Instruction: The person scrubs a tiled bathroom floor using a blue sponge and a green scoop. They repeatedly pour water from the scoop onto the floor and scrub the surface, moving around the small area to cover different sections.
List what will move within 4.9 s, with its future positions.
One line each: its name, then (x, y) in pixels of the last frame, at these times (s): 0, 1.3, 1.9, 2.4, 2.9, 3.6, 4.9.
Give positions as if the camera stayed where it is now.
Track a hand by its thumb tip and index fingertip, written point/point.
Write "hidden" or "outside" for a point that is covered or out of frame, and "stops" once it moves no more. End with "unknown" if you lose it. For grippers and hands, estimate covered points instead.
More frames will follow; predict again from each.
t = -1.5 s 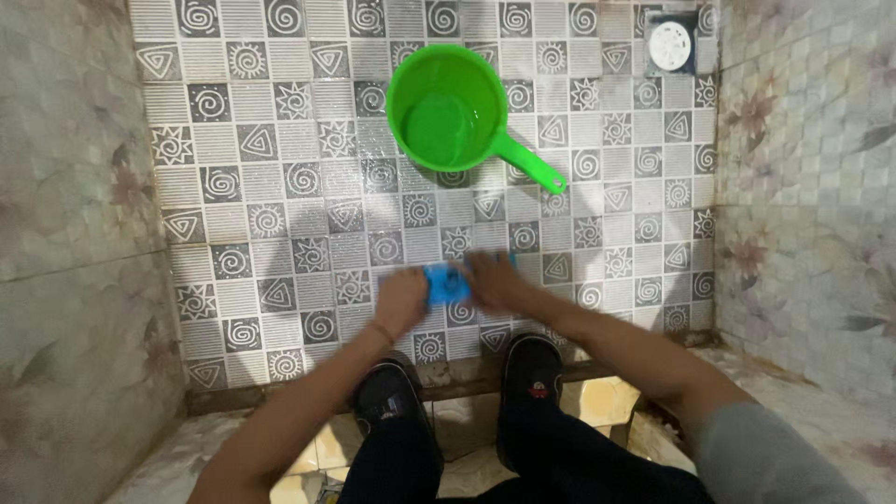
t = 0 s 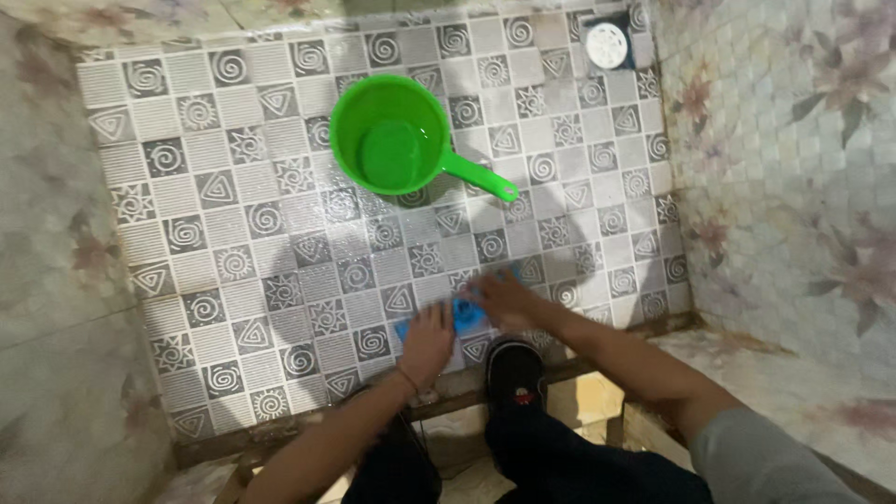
green plastic water scoop: (392, 136) (347, 206) (284, 240) (330, 135) (303, 174) (328, 143) hidden
blue scrub brush head: (463, 311) (374, 269) (373, 260) (193, 298) (277, 257) (328, 268) hidden
left hand: (444, 329)/(445, 299) (357, 308)/(334, 264) (363, 310)/(346, 277) (252, 320)/(185, 337) (311, 297)/(255, 283) (353, 275)/(309, 233) unknown
right hand: (486, 324)/(459, 292) (415, 250)/(439, 234) (372, 278)/(390, 258) (400, 202)/(416, 195) (392, 222)/(392, 211) (456, 234)/(473, 218) unknown

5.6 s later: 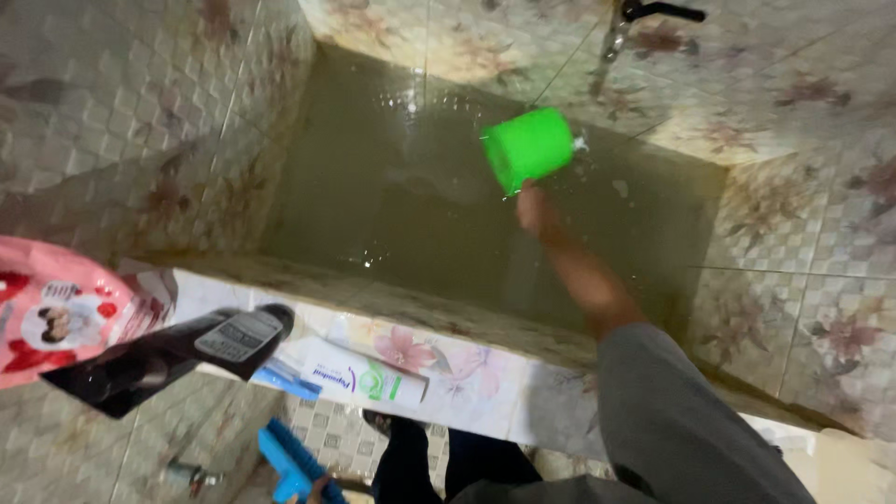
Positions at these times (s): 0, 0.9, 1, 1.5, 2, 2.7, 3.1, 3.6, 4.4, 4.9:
green plastic water scoop: (529, 148) (576, 395) outside outside outside outside outside outside outside outside
blue scrub brush head: (298, 466) (289, 465) (284, 480) outside outside outside outside outside (353, 484) (342, 489)
left hand: (336, 456)/(339, 463) (308, 490)/(288, 475) outside/(286, 496) outside outside outside outside outside outside/(351, 495) outside/(340, 492)
right hand: (512, 203)/(521, 204) (659, 485)/(662, 469) outside outside outside outside outside outside outside outside

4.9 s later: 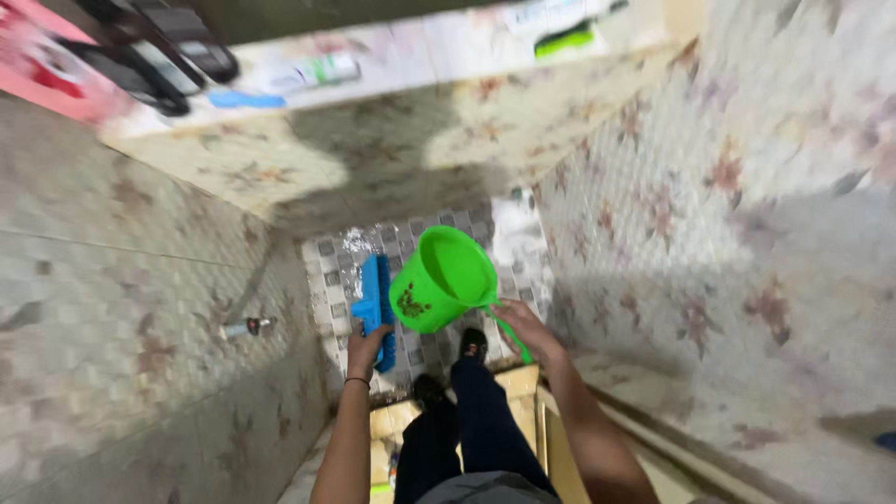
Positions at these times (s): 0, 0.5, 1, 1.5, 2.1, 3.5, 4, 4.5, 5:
green plastic water scoop: (444, 279) (488, 96) outside (435, 24) (367, 7) (504, 327) (510, 291) (529, 270) (535, 273)
blue scrub brush head: (375, 311) (309, 250) (269, 198) (265, 166) (285, 141) (496, 257) (497, 223) (526, 228) (526, 228)
left hand: (388, 326)/(377, 322) (331, 276)/(321, 286) (311, 250)/(312, 268) (301, 232)/(305, 255) (333, 209)/(332, 213) (450, 304)/(435, 296) (448, 262)/(445, 246) (497, 243)/(503, 238) (515, 224)/(520, 213)
right hand: (495, 305)/(491, 311) (527, 176)/(517, 160) outside (422, 72)/(425, 68) (415, 21)/(422, 23) (499, 370)/(505, 367) (508, 326)/(513, 321) (527, 297)/(529, 297) (527, 299)/(530, 303)

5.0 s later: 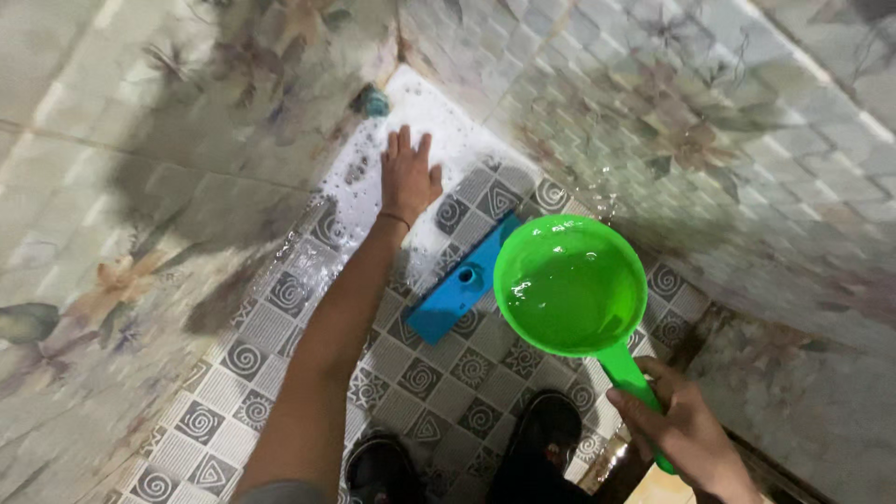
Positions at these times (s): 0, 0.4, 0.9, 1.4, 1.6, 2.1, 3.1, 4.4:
green plastic water scoop: (570, 286) (584, 292) (579, 295) (577, 287) (572, 288) (564, 291) (506, 259) (241, 345)
round white drain cover: hidden hidden hidden hidden hidden hidden (410, 240) (381, 223)
left hand: (436, 172)/(428, 139) (437, 169)/(427, 152) (427, 151)/(424, 140) (412, 152)/(414, 144) (432, 159)/(433, 137) (438, 171)/(437, 155) (421, 223)/(430, 208) (365, 253)/(375, 239)
right hand: (608, 392)/(614, 378) (614, 395)/(619, 384) (610, 395)/(614, 385) (611, 392)/(614, 377) (607, 395)/(606, 376) (600, 394)/(601, 383) (572, 315)/(590, 286) (464, 381)/(422, 361)

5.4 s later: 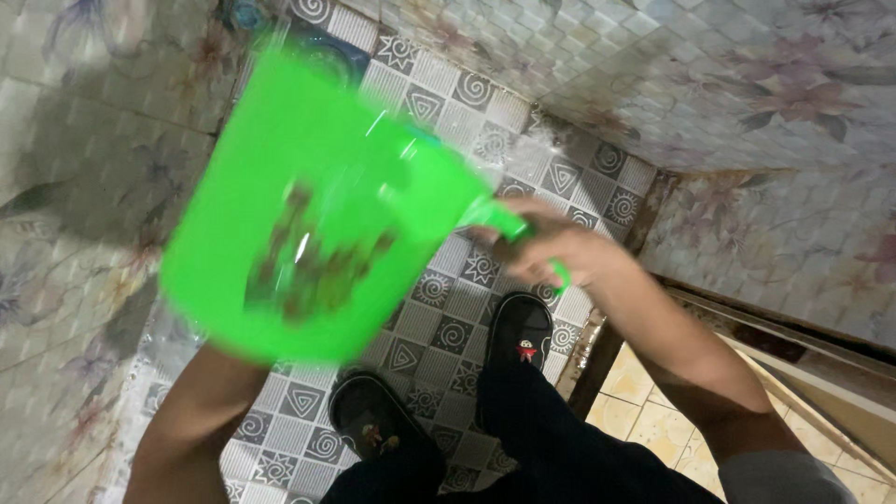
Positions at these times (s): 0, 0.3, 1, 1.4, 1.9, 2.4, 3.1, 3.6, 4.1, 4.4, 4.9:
green plastic water scoop: (315, 203) (416, 89) (476, 57) (386, 37) (404, 14) (322, 265) hidden hidden hidden hidden hidden
blue scrub brush head: (424, 136) (366, 230) (283, 309) (238, 469) outside stops
round white drain cover: hidden hidden (270, 403) outside (296, 452) hidden hidden (285, 457) stops
left hand: (370, 192)/(368, 165) (413, 220)/(389, 177) (293, 346)/(239, 319) (266, 499)/outside (280, 428)/(276, 434) outside unknown
right hand: (509, 267)/(489, 241) (567, 211)/(560, 165) (560, 186)/(555, 133) (498, 172)/(494, 139) (522, 168)/(531, 147) outside/(699, 426) unknown

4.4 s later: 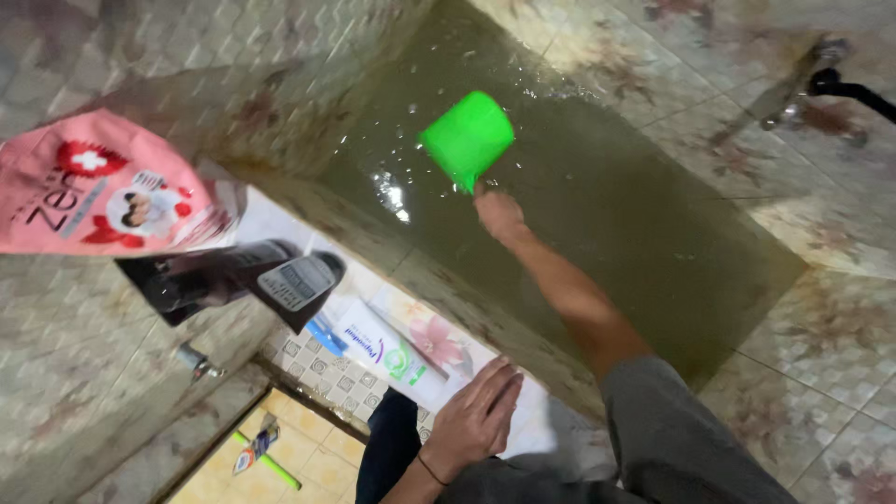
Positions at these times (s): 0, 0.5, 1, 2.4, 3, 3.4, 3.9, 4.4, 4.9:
green plastic water scoop: (468, 137) (449, 195) outside (451, 485) (486, 452) (470, 399) (455, 389) (464, 472) outside
left hand: (508, 401)/(518, 376) (492, 387)/(499, 361) (476, 469)/(487, 464) (430, 417)/(432, 422) (413, 371)/(415, 370) (424, 360)/(425, 356) (406, 304)/(407, 298) (323, 335)/(322, 334) (314, 387)/(317, 382)
right hand: (486, 212)/(485, 191) (493, 262)/(503, 256) outside (436, 486)/(430, 487) (445, 449)/(456, 452) (420, 432)/(436, 422) (398, 436)/(420, 422) (413, 497)/(428, 488) outside

